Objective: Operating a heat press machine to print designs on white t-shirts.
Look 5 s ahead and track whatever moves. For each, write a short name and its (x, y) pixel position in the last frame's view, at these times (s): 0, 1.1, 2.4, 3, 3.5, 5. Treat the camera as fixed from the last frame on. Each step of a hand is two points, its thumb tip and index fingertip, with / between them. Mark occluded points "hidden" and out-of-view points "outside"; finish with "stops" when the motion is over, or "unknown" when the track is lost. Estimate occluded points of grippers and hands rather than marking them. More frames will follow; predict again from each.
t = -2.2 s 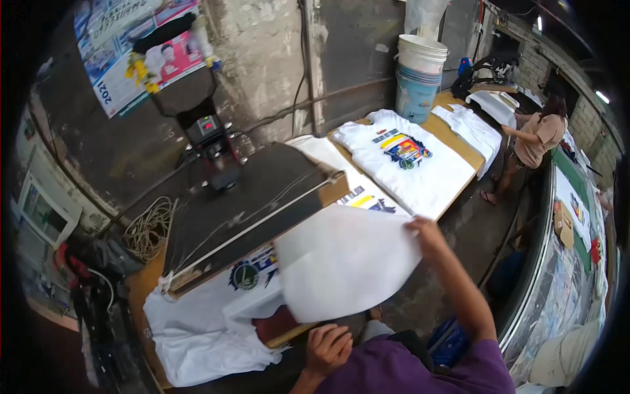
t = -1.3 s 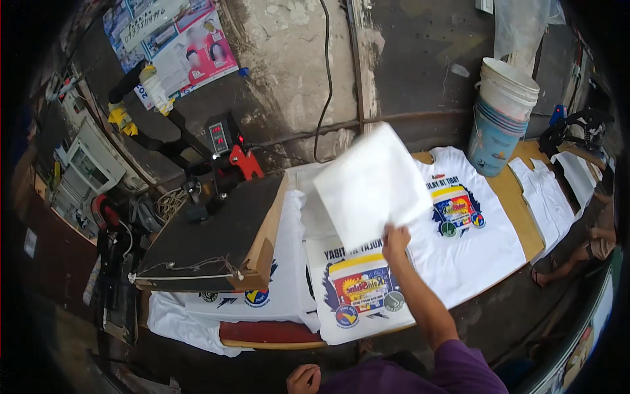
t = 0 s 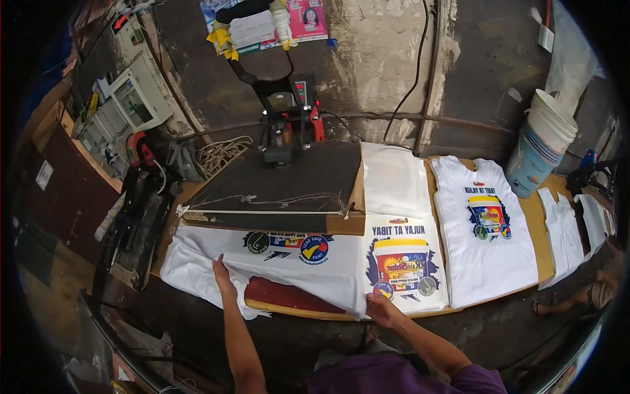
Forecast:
white shirt with colorful print: (285, 251) (519, 277) (490, 220) (492, 234) (489, 234) (482, 221)
left hand: (211, 266)/(214, 258) (429, 273)/(411, 244) (451, 260)/(450, 246) (446, 290)/(447, 277) (441, 303)/(442, 286) (472, 274)/(465, 263)
right hand: (371, 294)/(362, 298) (603, 213)/(609, 202) (536, 245)/(535, 234) (535, 268)/(534, 258) (531, 279)/(530, 267) (469, 174)/(468, 168)

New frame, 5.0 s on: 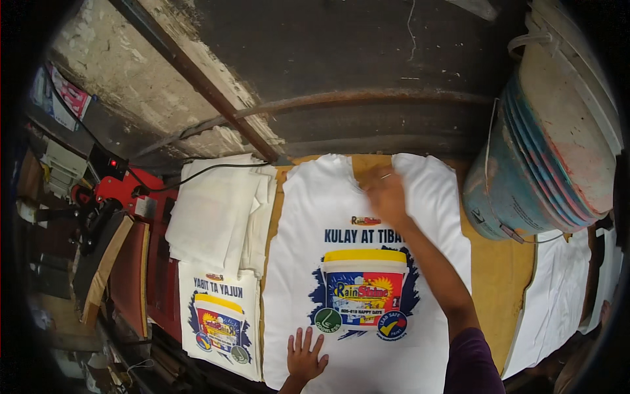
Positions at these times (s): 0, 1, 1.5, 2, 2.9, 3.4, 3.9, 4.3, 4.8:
white shirt with colorful print: (364, 291) (357, 311) stops
plain white shirt: (131, 296) (131, 296) (131, 296) (131, 296) (124, 283) (126, 277) (108, 350) (104, 361) (131, 373)
left hand: (327, 356)/(322, 338) (331, 350)/(325, 331) outside outside (139, 305)/(138, 302) (134, 295)/(135, 294) (112, 343)/(115, 339) (98, 340)/(100, 339) (126, 355)/(139, 358)
right hand: (366, 191)/(368, 177) (392, 229)/(401, 205) (306, 343)/(309, 326) (284, 358)/(292, 343) (230, 365)/(235, 364) (180, 372)/(180, 364) (108, 345)/(110, 347) (101, 362)/(103, 367) (123, 370)/(126, 368)

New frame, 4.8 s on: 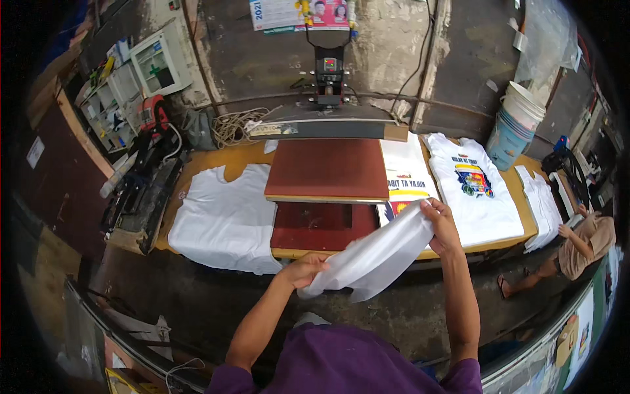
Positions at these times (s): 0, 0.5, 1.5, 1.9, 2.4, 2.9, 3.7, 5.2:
plain white shirt: (374, 256) (349, 288) (350, 262) (342, 247) (321, 206) (338, 255) (331, 240) (326, 198)
left hand: (327, 255)/(345, 258) (340, 268)/(340, 267) (284, 252)/(286, 243) (228, 249)/(232, 236) (252, 204)/(255, 205) (237, 241)/(238, 226) (244, 250)/(231, 215) (255, 174)/(260, 174)
right hand: (422, 203)/(417, 203) (374, 274)/(374, 274) (440, 248)/(436, 232) (451, 227)/(448, 229) (397, 197)/(394, 195) (437, 224)/(436, 218) (428, 237)/(430, 204) (390, 173)/(386, 169)

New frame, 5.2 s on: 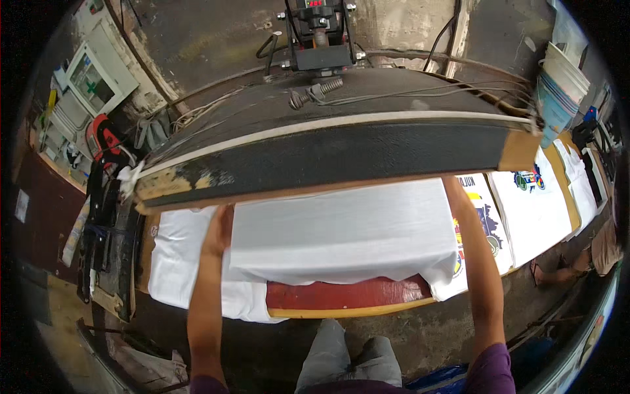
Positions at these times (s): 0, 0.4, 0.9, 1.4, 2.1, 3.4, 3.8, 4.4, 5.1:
plain white shirt: (340, 227) (339, 217) (358, 240) (350, 236) (337, 227) (344, 227) (343, 227) (338, 245) (305, 210)
left hand: (225, 204)/(235, 197) (215, 248)/(227, 239) (256, 220)/(269, 218) (240, 212)/(236, 186) (221, 215)/(220, 196) (218, 216)/(218, 201) (214, 215)/(212, 198) (217, 212)/(211, 189) (261, 119)/(280, 120)
right hand: (436, 177)/(427, 167) (468, 224)/(469, 202) (457, 224)/(456, 215) (465, 192)/(451, 194) (466, 197)/(462, 168) (462, 203)/(454, 168) (462, 202)/(455, 166) (464, 214)/(462, 190) (493, 222)/(491, 219)

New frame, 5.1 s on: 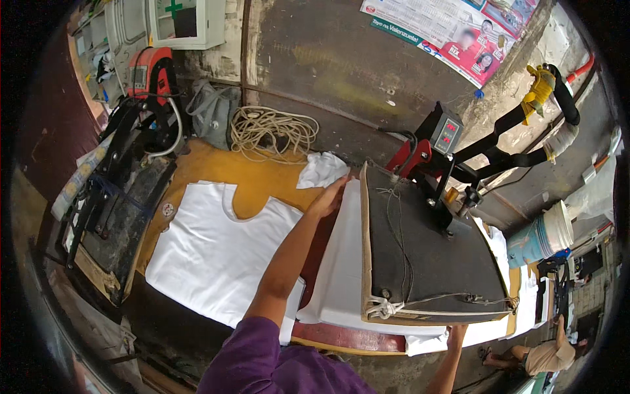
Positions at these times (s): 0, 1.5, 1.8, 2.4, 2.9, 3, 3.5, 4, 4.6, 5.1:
plain white shirt: (343, 266) (389, 342) stops
transfer sheet with mirrored design: hidden (445, 328) (463, 332) (475, 381) outside outside (414, 370) (410, 309) (419, 321) (423, 327)
left hand: (345, 178)/(352, 180) outside/(338, 393) (382, 392)/(385, 389) (424, 384)/(415, 365) outside outside/(375, 381) (333, 355)/(341, 341) (345, 287)/(340, 264) (355, 307)/(366, 289) (371, 336)/(384, 317)
right hand: (458, 316)/(457, 313) (428, 350)/(430, 345) (452, 342)/(452, 342) (476, 383)/(481, 374) outside/(485, 392) (476, 385)/(477, 378) (429, 368)/(440, 352) (436, 310)/(439, 298) (424, 321)/(435, 309) (397, 337)/(413, 321)

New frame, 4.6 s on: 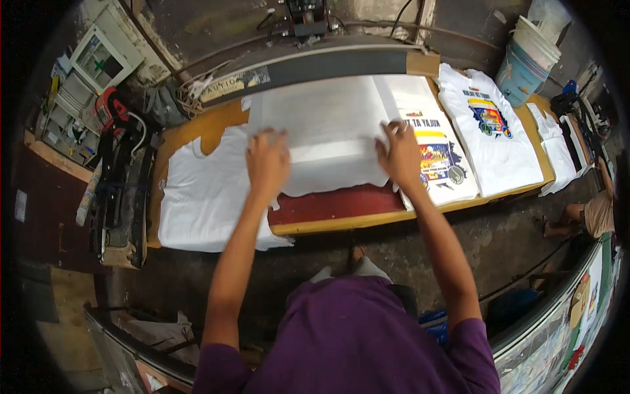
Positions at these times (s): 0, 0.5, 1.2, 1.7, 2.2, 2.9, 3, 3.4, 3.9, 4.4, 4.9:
heat press upper platen with lever handle: (313, 59) (313, 59) (313, 59) (313, 59) (313, 59) (310, 81) (308, 92) (298, 103) (302, 102) (309, 98) (319, 102)
left hand: (286, 155)/(284, 131) (321, 181)/(317, 150) (317, 185)/(311, 153) (294, 189)/(279, 160) (285, 234)/(276, 212) (264, 232)/(254, 220) (248, 211)/(239, 198) (332, 61)/(331, 51) (339, 92)/(339, 84) (338, 93)/(338, 82) (326, 80)/(320, 91)
right hand: (379, 146)/(382, 126) (353, 173)/(357, 145) (355, 174)/(359, 146) unknown

